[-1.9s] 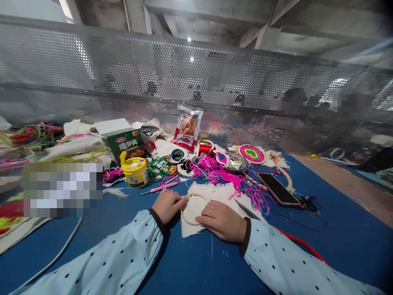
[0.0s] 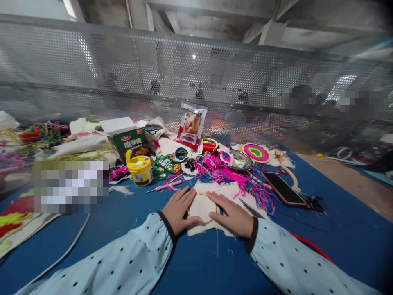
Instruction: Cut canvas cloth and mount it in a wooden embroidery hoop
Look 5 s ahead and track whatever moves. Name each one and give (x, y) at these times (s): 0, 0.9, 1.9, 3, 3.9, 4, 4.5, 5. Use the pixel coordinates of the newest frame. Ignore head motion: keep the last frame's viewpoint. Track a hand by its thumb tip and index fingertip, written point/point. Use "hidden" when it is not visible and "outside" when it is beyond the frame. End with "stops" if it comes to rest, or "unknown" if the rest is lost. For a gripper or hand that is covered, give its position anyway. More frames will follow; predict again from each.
small white canvas piece: (201, 211) (203, 209) (204, 209) (209, 208) (208, 211) (208, 210) (204, 218) (205, 216)
left hand: (201, 222)/(198, 192) (202, 223)/(197, 192) (201, 229)/(199, 193) (196, 206)/(192, 185) (209, 225)/(205, 187) (210, 227)/(206, 188) (199, 228)/(209, 199) (210, 235)/(207, 194)
right hand: (210, 216)/(207, 193) (211, 220)/(210, 195) (211, 224)/(211, 195) (219, 202)/(216, 192) (210, 225)/(210, 206) (210, 227)/(209, 207) (212, 221)/(208, 204) (213, 216)/(209, 203)

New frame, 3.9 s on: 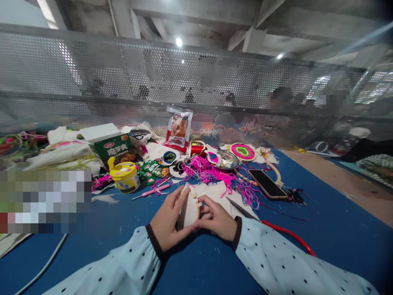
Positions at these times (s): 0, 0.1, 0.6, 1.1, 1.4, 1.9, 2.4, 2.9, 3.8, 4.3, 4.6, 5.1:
small wooden embroidery hoop: (189, 211) (189, 211) (187, 218) (188, 216) (187, 217) (187, 219) (187, 219) (186, 219) (184, 214) (175, 206) (178, 210) (181, 213)
small white canvas piece: (189, 211) (189, 211) (185, 219) (187, 217) (187, 218) (186, 220) (186, 220) (185, 220) (183, 214) (174, 207) (178, 211) (180, 214)
red and yellow scissors: (265, 223) (265, 223) (265, 223) (265, 223) (265, 223) (265, 223) (265, 223) (265, 223) (276, 240) (282, 247) (309, 255) (317, 241)
left hand: (195, 226)/(190, 189) (195, 228)/(191, 190) (185, 231)/(194, 200) (196, 236)/(193, 195) (191, 229)/(193, 199) (190, 231)/(194, 202) (191, 232)/(194, 200) (189, 231)/(195, 202) (188, 222)/(188, 196) (180, 214)/(179, 189) (182, 218)/(183, 192) (185, 221)/(186, 196)
right hand: (194, 226)/(195, 207) (194, 227)/(194, 209) (197, 222)/(193, 205) (199, 217)/(195, 205) (197, 219)/(194, 206) (195, 224)/(195, 211) (196, 221)/(195, 210) (196, 224)/(193, 209) (272, 255)/(271, 236) (288, 272)/(289, 256) (318, 288)/(318, 270) (302, 247)/(307, 231)

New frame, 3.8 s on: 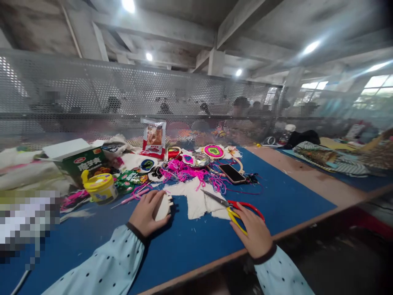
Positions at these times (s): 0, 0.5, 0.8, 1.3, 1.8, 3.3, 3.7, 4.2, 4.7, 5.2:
small wooden embroidery hoop: (162, 207) (154, 203) (157, 205) (160, 207) (160, 207) (158, 210) stops
small white canvas piece: (161, 208) (153, 204) (156, 206) (159, 208) (159, 208) (157, 211) stops
large white canvas cloth: (200, 200) (200, 200) (200, 200) (200, 200) (188, 214) (173, 229) stops
red and yellow scissors: (232, 208) (238, 213) (256, 215) (261, 203) stops
tangle of pink yarn: (187, 171) (187, 171) (187, 171) (187, 171) (187, 171) (180, 169) (186, 174) (183, 171) (181, 171) (177, 167)
left hand: (166, 213)/(165, 192) (159, 208)/(156, 188) (161, 211)/(160, 190) (164, 214)/(164, 192) (164, 213)/(163, 191) (161, 217)/(163, 196) stops
right hand: (232, 221)/(231, 209) (242, 228)/(244, 219) (260, 233)/(262, 223) (251, 210)/(254, 199) (187, 238)/(186, 206) (188, 175)/(186, 176) (201, 169)/(197, 166) (182, 189)/(178, 186) (182, 192)/(175, 189) (180, 181)/(175, 181)

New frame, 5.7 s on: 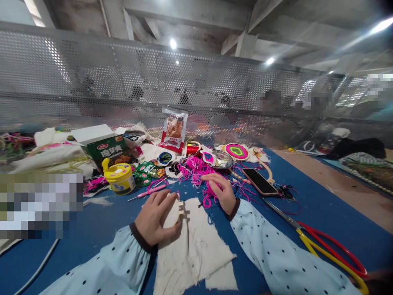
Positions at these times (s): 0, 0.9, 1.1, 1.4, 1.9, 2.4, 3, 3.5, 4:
tangle of pink yarn: (201, 175) (209, 180) stops
small metal screw: hidden (191, 198) (188, 209) (186, 216) (184, 219) hidden hidden hidden hidden
left hand: (176, 221)/(179, 196) (176, 212)/(179, 197) (178, 215)/(176, 196) (180, 217)/(178, 196) (181, 221)/(177, 195) (180, 222)/(178, 195) (181, 224)/(179, 197) (178, 215)/(177, 196) (179, 217)/(178, 197)
right hand: (210, 181)/(203, 181) (196, 196)/(200, 194) (192, 213)/(197, 211) (190, 220)/(194, 223) (185, 229)/(187, 228) (185, 227)/(182, 224) (185, 227)/(180, 222) (187, 226)/(179, 213) (190, 223)/(185, 219)

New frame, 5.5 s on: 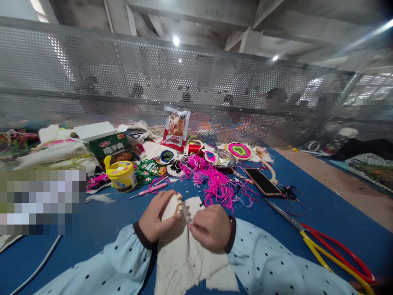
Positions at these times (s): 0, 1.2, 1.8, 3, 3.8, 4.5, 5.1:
small wooden embroidery hoop: (172, 209) (173, 210) (172, 210) (173, 210) (173, 211) (176, 216) (177, 216)
small white canvas piece: (170, 209) (171, 210) (171, 210) (171, 210) (171, 212) (175, 217) (175, 216)
left hand: (178, 213)/(177, 193) (179, 215)/(179, 194) (179, 216)/(178, 194) (179, 216)/(178, 194) (179, 218)/(178, 193) (181, 224)/(182, 197) (178, 225)/(182, 197)
right hand: (190, 228)/(195, 228) (191, 226)/(188, 217) (190, 226)/(193, 223) (191, 225)/(196, 224) (191, 225)/(199, 228) (181, 223)/(188, 219) (181, 224)/(188, 218)

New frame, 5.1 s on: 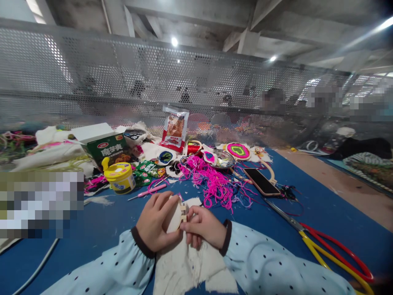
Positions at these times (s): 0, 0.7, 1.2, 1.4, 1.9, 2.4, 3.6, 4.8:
right hand: (180, 226)/(187, 220) (181, 227)/(186, 222) (182, 227)/(185, 229) (181, 227)/(183, 225) (181, 226)/(186, 226) (180, 228)/(188, 225) (184, 231)/(184, 234) (183, 225)/(188, 221)

